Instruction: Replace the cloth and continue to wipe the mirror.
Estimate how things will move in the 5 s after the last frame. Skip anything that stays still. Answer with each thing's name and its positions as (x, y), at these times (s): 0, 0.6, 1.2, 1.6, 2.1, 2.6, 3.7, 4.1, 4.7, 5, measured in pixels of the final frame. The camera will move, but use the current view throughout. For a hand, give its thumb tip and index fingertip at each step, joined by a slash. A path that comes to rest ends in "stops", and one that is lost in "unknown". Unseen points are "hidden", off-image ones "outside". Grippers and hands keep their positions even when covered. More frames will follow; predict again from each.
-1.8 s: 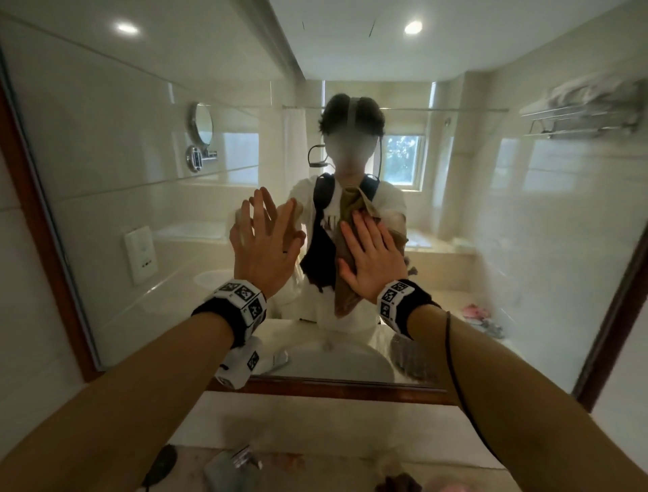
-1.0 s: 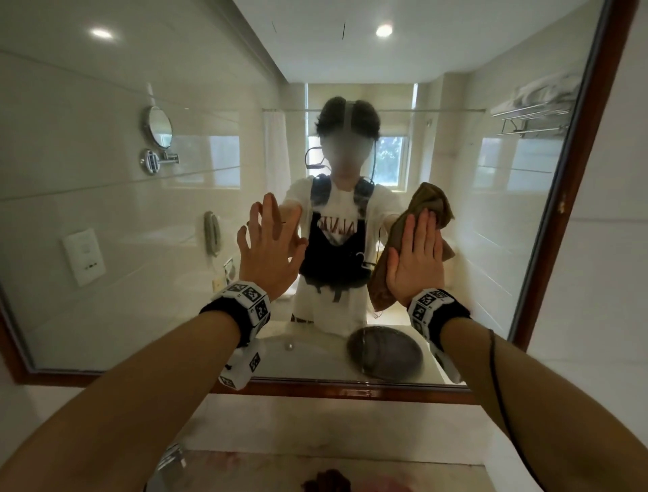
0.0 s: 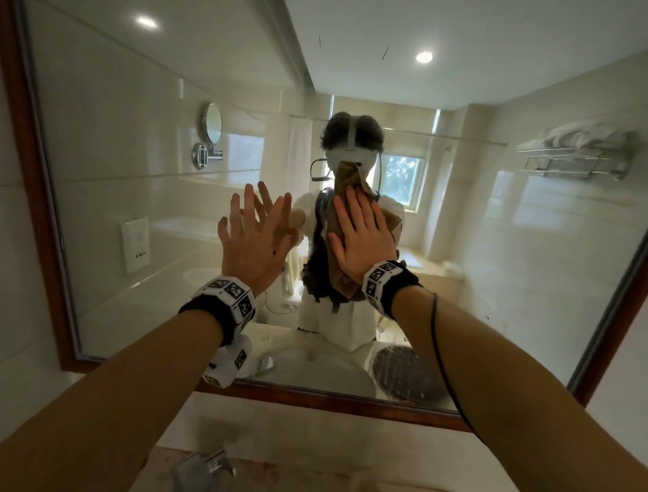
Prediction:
olive-brown cloth: (356, 225) (466, 236) (567, 283) (539, 308) (460, 293) (341, 291) (523, 301) (540, 336) (479, 238) (372, 223)
left hand: (288, 236)/(276, 197) (381, 244)/(376, 206) (462, 270)/(462, 235) (441, 285)/(442, 247) (378, 291)/(375, 255) (297, 287)/(291, 252) (447, 316)/(442, 277) (437, 324)/(433, 284) (351, 296)/(346, 255) (287, 293)/(276, 253)
right hand: (330, 234)/(339, 198) (441, 245)/(461, 211) (549, 280)/(586, 259) (524, 299)/(559, 292) (432, 292)/(462, 272) (322, 316)/(326, 285) (508, 307)/(530, 278) (519, 334)/(554, 323) (436, 256)/(467, 226) (345, 254)/(357, 217)

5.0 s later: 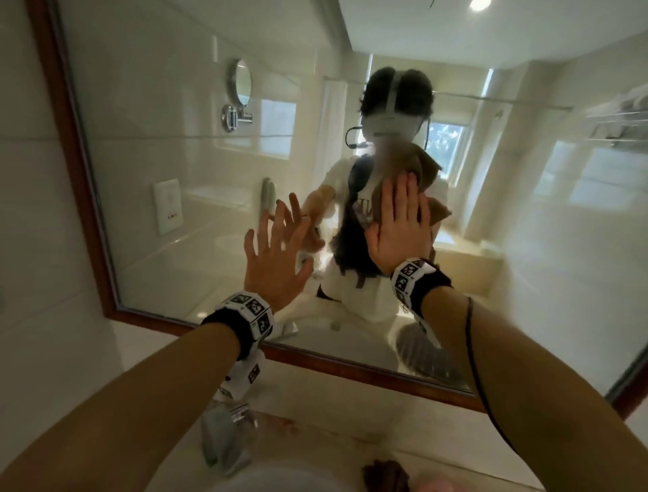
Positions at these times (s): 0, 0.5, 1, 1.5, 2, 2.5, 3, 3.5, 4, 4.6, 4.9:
olive-brown cloth: (407, 188) (287, 238) (338, 226) (399, 187) (264, 201) (207, 276) (188, 180) (146, 222) (185, 305) (231, 319) (273, 315)
left hand: (311, 259)/(300, 217) (246, 254)/(237, 216) (259, 249)/(252, 210) (259, 240)/(250, 200) (183, 238)/(172, 200) (151, 254)/(139, 216) (120, 257)/(96, 212) (107, 277)/(89, 232) (119, 292)/(110, 244) (139, 296)/(134, 249) (164, 299)/(164, 251)
right hand: (374, 221)/(390, 180) (270, 270)/(269, 239) (316, 238)/(321, 208) (361, 203)/(393, 177) (237, 220)/(249, 190) (198, 300)/(194, 284) (186, 211)/(172, 179) (142, 250)/(135, 231) (191, 332)/(182, 328) (238, 345)/(216, 332) (286, 350)/(261, 329)

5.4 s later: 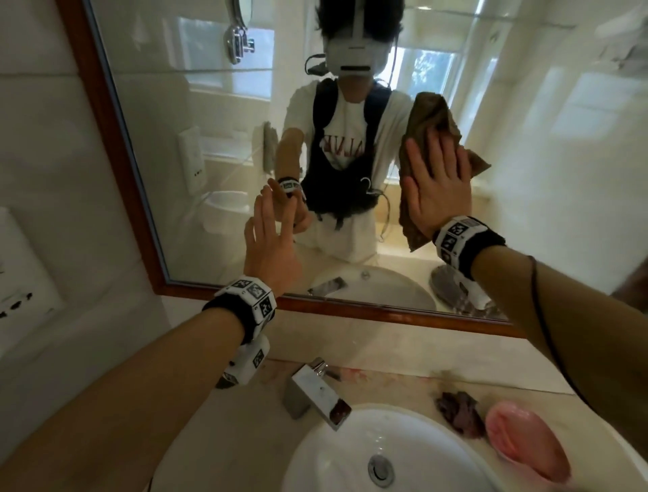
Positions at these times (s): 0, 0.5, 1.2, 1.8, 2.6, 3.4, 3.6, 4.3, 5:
olive-brown cloth: (432, 162) (314, 198) (340, 293) (465, 245) (344, 225) (463, 237) (560, 231) (498, 194) (628, 230)
left hand: (287, 258)/(290, 198) (262, 261)/(258, 202) (269, 274)/(269, 218) (368, 273)/(353, 215) (305, 269)/(284, 221) (411, 261)/(393, 212) (458, 261)/(444, 209) (435, 259)/(417, 208) (575, 264)/(568, 208)
right hand: (405, 176)/(410, 140) (319, 230)/(299, 206) (374, 328)/(345, 319) (451, 260)/(447, 231) (333, 250)/(324, 223) (448, 255)/(446, 224) (538, 241)/(553, 209) (471, 216)/(482, 181) (611, 238)/(625, 204)

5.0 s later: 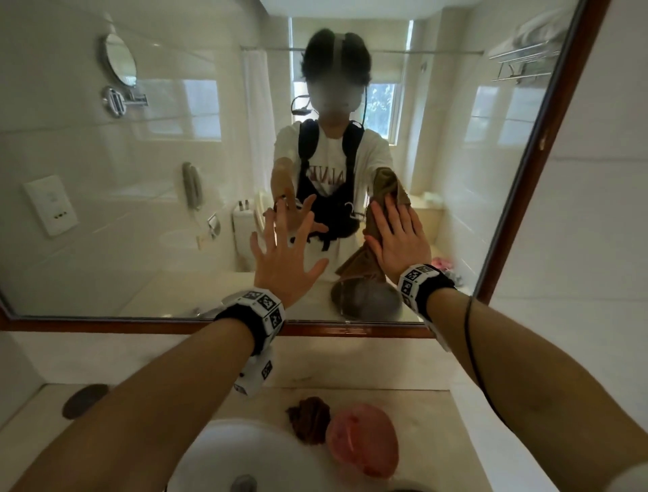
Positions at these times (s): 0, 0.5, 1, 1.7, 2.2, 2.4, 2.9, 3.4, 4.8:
olive-brown cloth: (382, 225) (469, 249) (439, 318) (380, 332) (326, 328) (290, 331) (279, 333) (352, 310) (359, 304)
left hand: (327, 259)/(306, 211) (382, 269)/(366, 220) (356, 285)/(343, 243) (308, 296)/(295, 255) (263, 298)/(249, 257) (242, 302)/(229, 258) (222, 303)/(208, 258) (260, 297)/(248, 251) (265, 300)/(260, 255)
right hand: (367, 234)/(377, 202) (455, 250)/(475, 225) (414, 330)/(437, 308) (368, 332)/(366, 328) (317, 334)/(316, 323) (282, 334)/(282, 320) (267, 328)/(268, 326) (366, 292)/(364, 288) (369, 288)/(374, 283)

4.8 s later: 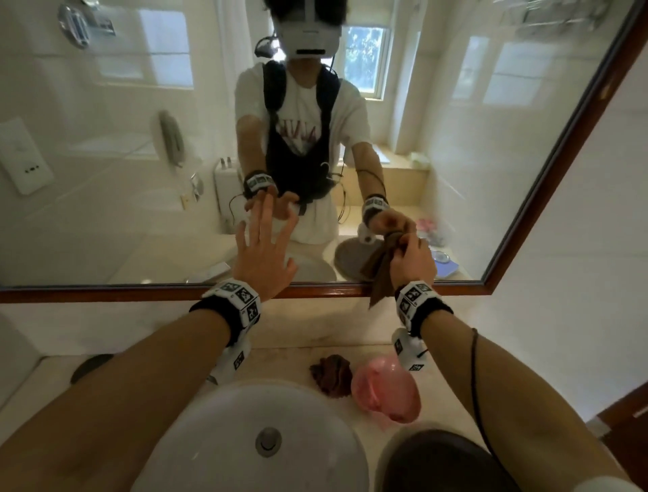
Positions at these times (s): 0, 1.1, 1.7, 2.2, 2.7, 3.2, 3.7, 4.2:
olive-brown cloth: (388, 264) (325, 249) (252, 269) (314, 243) (245, 188) (185, 258) (177, 276) (179, 278)
left hand: (296, 262)/(291, 214) (255, 248)/(249, 199) (198, 259)/(185, 209) (203, 266)/(187, 214) (159, 257)/(139, 206) (126, 272)/(105, 225) (120, 277)/(99, 232) (110, 286)/(93, 240)
right hand: (400, 248)/(403, 242) (331, 234)/(331, 230) (254, 254)/(258, 256) (320, 216)/(326, 215) (233, 181)/(235, 169) (181, 281)/(177, 271) (166, 303)/(154, 282) (155, 303)/(162, 285)

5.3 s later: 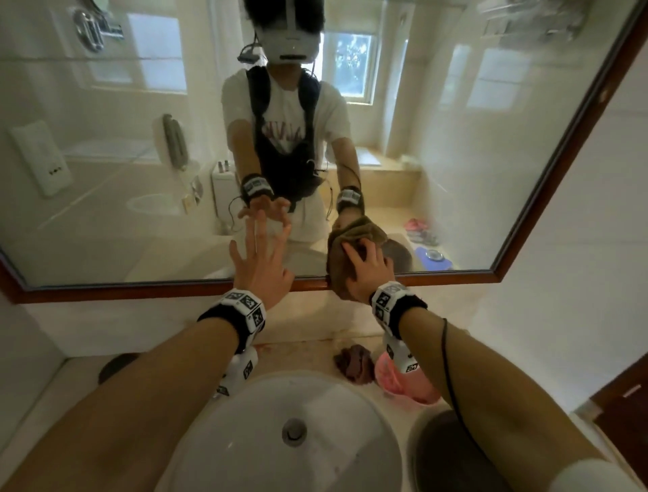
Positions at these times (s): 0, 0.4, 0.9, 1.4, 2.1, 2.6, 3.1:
olive-brown cloth: (353, 256) (334, 274) (322, 292) (284, 356) (328, 443) (429, 467) (476, 483)
left hand: (289, 269)/(286, 221) (263, 279)/(260, 230) (271, 294)/(262, 249) (278, 344)/(270, 300) (334, 406)/(340, 401) (429, 419)/(426, 427) (469, 444)/(467, 443)
right hand: (345, 277)/(345, 242) (321, 306)/(321, 279) (328, 282)/(322, 278) (300, 336)/(292, 330) (348, 415)/(351, 411) (450, 464)/(441, 429) (494, 471)/(487, 450)

